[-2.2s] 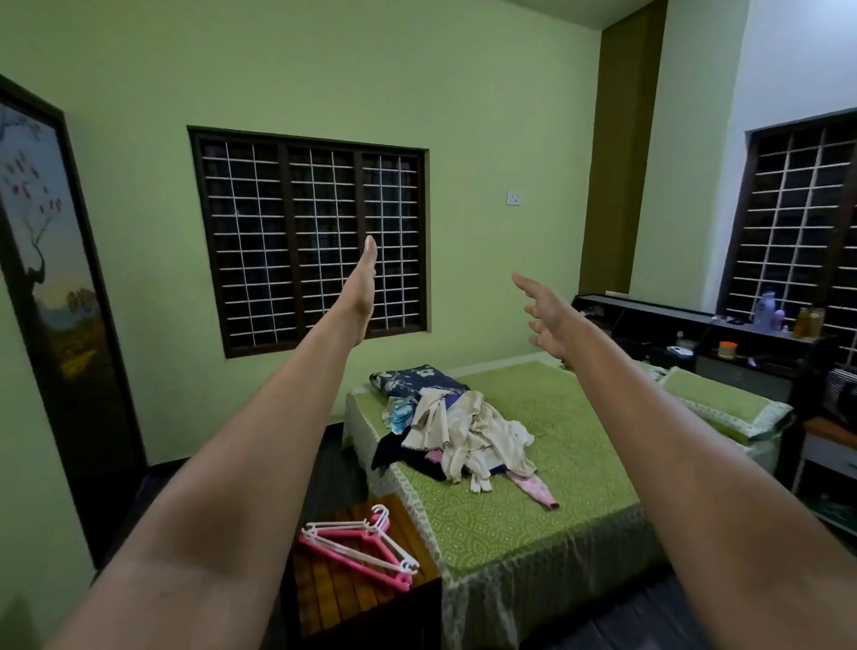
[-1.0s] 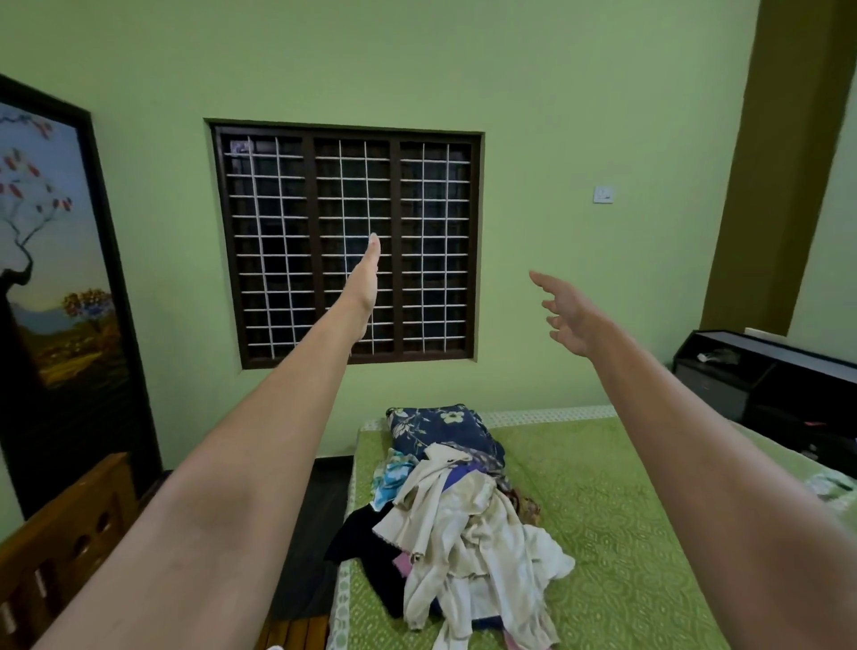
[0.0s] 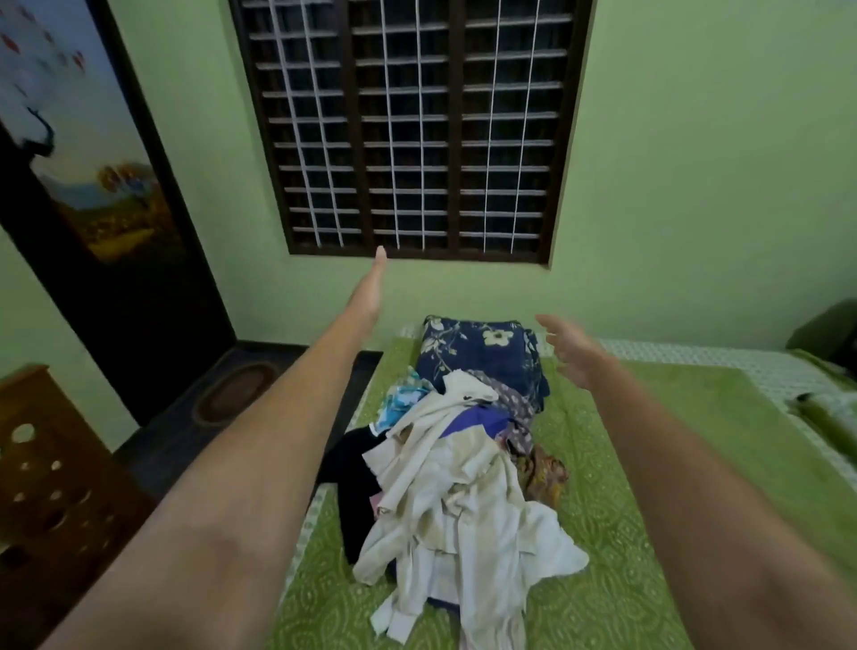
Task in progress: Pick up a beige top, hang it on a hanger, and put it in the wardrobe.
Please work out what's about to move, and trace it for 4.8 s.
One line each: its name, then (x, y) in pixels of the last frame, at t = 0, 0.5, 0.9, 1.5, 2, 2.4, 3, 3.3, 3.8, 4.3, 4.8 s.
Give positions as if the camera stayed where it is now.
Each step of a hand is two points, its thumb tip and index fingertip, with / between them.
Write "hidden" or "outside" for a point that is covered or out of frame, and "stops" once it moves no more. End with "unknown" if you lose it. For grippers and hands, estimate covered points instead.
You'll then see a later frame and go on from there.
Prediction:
beige striped top: (462, 523) (462, 523) (467, 524) (464, 497) (438, 487) (412, 568) (467, 637) (485, 583) (468, 614) (476, 572) (476, 572)
left hand: (383, 246)/(381, 263) (445, 440)/(430, 440) (467, 467)/(453, 447) (475, 373)/(457, 382) (427, 358)/(398, 381) (365, 521)/(351, 536) (372, 495)/(359, 493) (427, 429)/(415, 416) (336, 458)/(310, 452) (102, 618)/(99, 633) (137, 628)/(132, 636)
right hand: (535, 317)/(539, 323) (507, 462)/(507, 461) (474, 446)/(481, 444) (464, 400)/(467, 395) (498, 473)/(503, 453) (560, 559)/(546, 542) (600, 507)/(605, 502) (521, 433)/(531, 421) (439, 448)/(439, 451) (220, 562)/(218, 564) (224, 568)/(244, 565)

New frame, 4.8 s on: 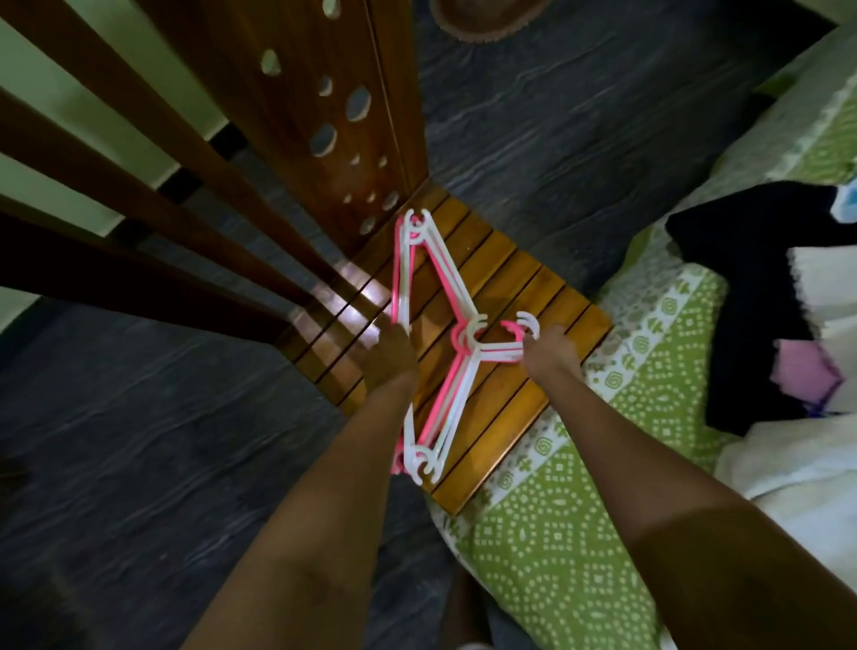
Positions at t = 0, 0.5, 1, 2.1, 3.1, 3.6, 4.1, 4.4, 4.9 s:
beige striped top: (803, 489) (803, 489) (803, 489) (795, 589) outside outside outside outside outside
white plastic hanger: (442, 346) (517, 349) outside outside hidden hidden hidden hidden hidden
left hand: (414, 348)/(406, 350) (472, 346)/(477, 347) outside outside unknown
right hand: (528, 332)/(549, 336) (608, 333)/(604, 342) outside outside unknown

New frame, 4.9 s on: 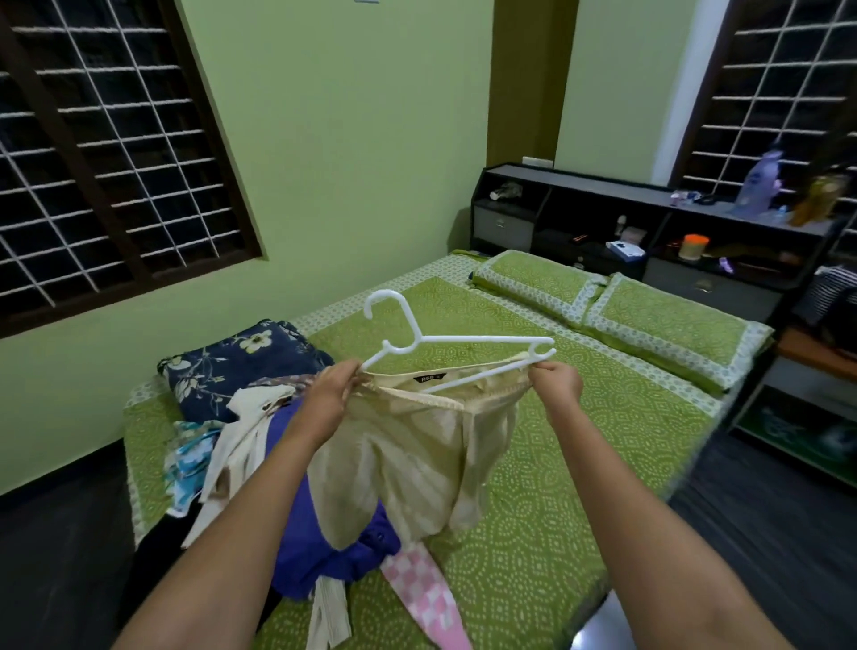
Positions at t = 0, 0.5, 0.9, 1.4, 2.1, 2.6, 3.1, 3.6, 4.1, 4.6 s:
beige striped top: (408, 449) (487, 458) (562, 454) (686, 419) outside outside outside outside outside outside
white plastic hanger: (422, 359) (502, 353) (574, 353) (713, 345) outside outside outside outside outside outside
left hand: (357, 377)/(364, 381) (441, 358)/(446, 365) (517, 345)/(523, 332) (667, 342)/(669, 334) outside outside outside outside outside outside
right hand: (535, 376)/(524, 374) (623, 364)/(603, 385) (713, 376)/(705, 381) outside outside outside outside outside outside outside

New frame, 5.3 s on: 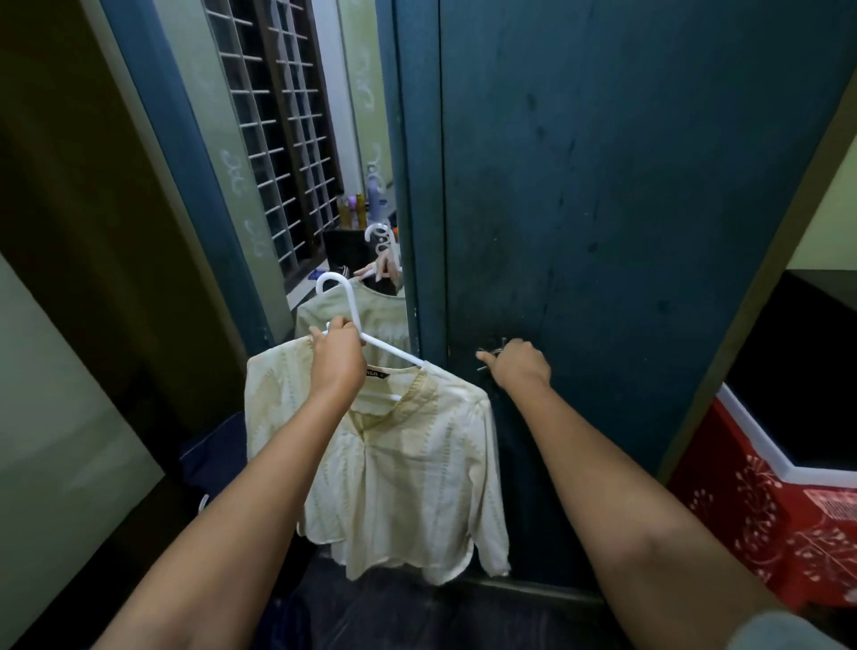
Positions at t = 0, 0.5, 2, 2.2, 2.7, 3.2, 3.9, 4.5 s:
beige striped top: (388, 462) (394, 444) (616, 611) (635, 594) (626, 468) (665, 389) (447, 474) (325, 542)
white plastic hanger: (364, 346) (350, 369) (590, 313) (627, 310) (656, 249) (643, 196) (383, 223) (327, 218)
teal wardrobe door with handle: (609, 268) (595, 293) outside outside outside stops
mirrored wardrobe door: (295, 214) (295, 214) (295, 214) (295, 214) (295, 214) (284, 131) (23, 173) outside
left hand: (345, 347)/(354, 344) (339, 368)/(338, 361) (585, 301)/(570, 298) (628, 292)/(614, 283) (556, 191)/(555, 163) (483, 219)/(473, 201) outside outside
right hand: (480, 351)/(513, 354) (494, 345)/(510, 371) outside outside (802, 279)/(767, 272) (776, 221)/(753, 209) (483, 243)/(466, 231) (427, 218)/(417, 217)

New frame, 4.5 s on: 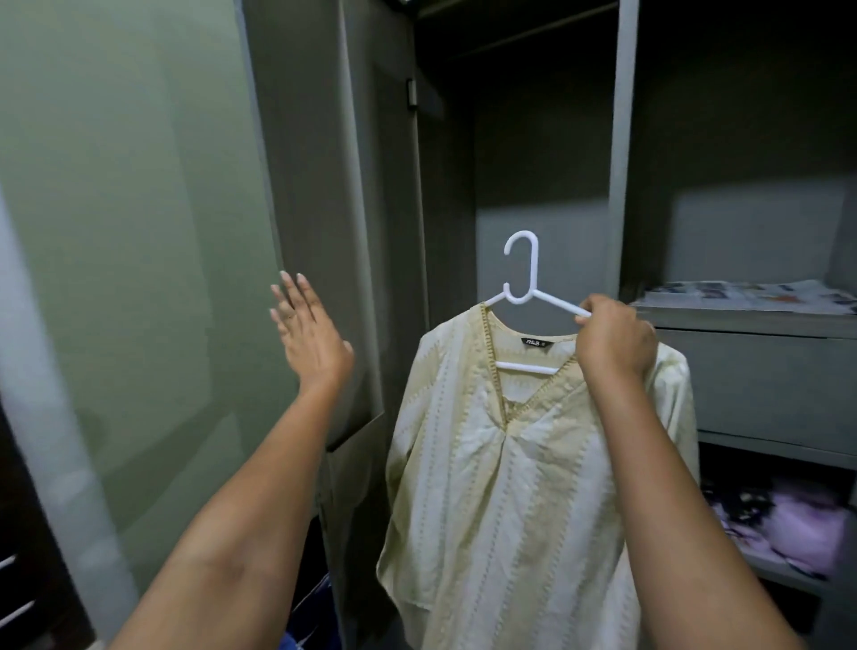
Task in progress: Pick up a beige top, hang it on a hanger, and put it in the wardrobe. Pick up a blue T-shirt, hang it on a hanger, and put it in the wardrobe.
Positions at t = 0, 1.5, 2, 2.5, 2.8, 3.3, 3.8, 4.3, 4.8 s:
beige striped top: (529, 482) (817, 159) (827, 161) (844, 158) stops
white plastic hanger: (533, 308) outside outside outside outside outside outside outside hidden
mirrored wardrobe door: (341, 268) hidden hidden hidden hidden (426, 270) (426, 270) hidden hidden
left hand: (351, 340)/(303, 277) (675, 100)/(646, 61) (675, 99)/(641, 60) (654, 133)/(622, 91) (651, 166)/(621, 122) (594, 282)/(574, 272) (622, 298)/(622, 301) outside unknown
right hand: (602, 308)/(594, 309) outside outside (841, 180)/outside (764, 274)/(802, 280) (709, 337)/(749, 352) (742, 377)/(799, 404) unknown

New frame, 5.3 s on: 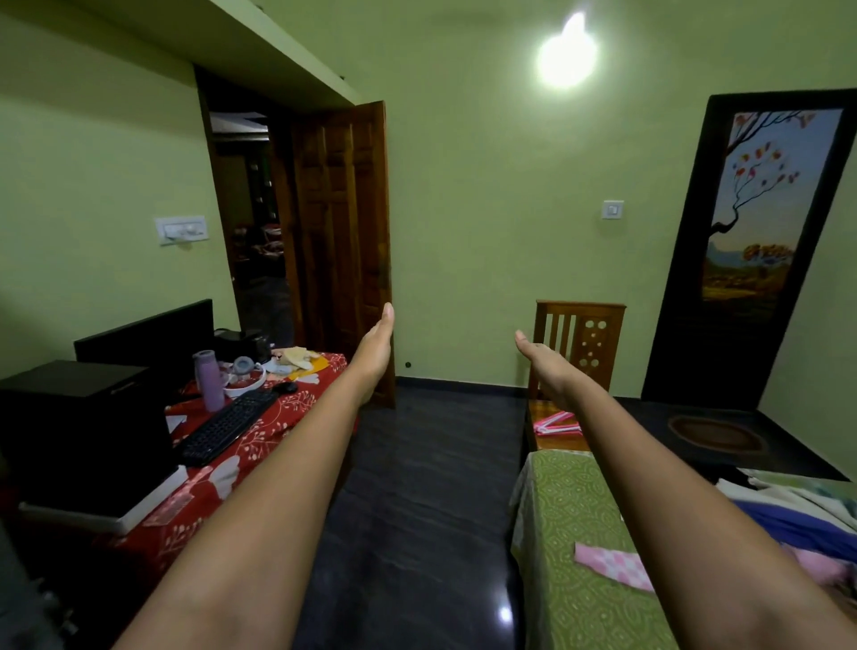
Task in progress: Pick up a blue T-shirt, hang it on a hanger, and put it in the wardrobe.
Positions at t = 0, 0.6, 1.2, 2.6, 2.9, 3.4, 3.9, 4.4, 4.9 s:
blue T-shirt: (797, 529) (797, 529) (797, 529) (797, 529) (797, 529) (743, 596) (747, 605) (743, 590) (721, 557)
left hand: (389, 303)/(391, 312) (418, 237)/(418, 249) (523, 226)/(525, 234) (730, 297)/(741, 315) (738, 394)/(738, 402) (738, 494)/(739, 499) (749, 501)/(746, 503) (752, 517)/(760, 514) (738, 458)/(758, 461)
right hand: (514, 328)/(522, 344) (492, 263)/(505, 276) (583, 240)/(596, 252) (785, 350)/(806, 383) (773, 445)/(770, 459) (769, 519)/(763, 506) (770, 512)/(769, 509) (706, 501)/(706, 502) (757, 457)/(745, 464)

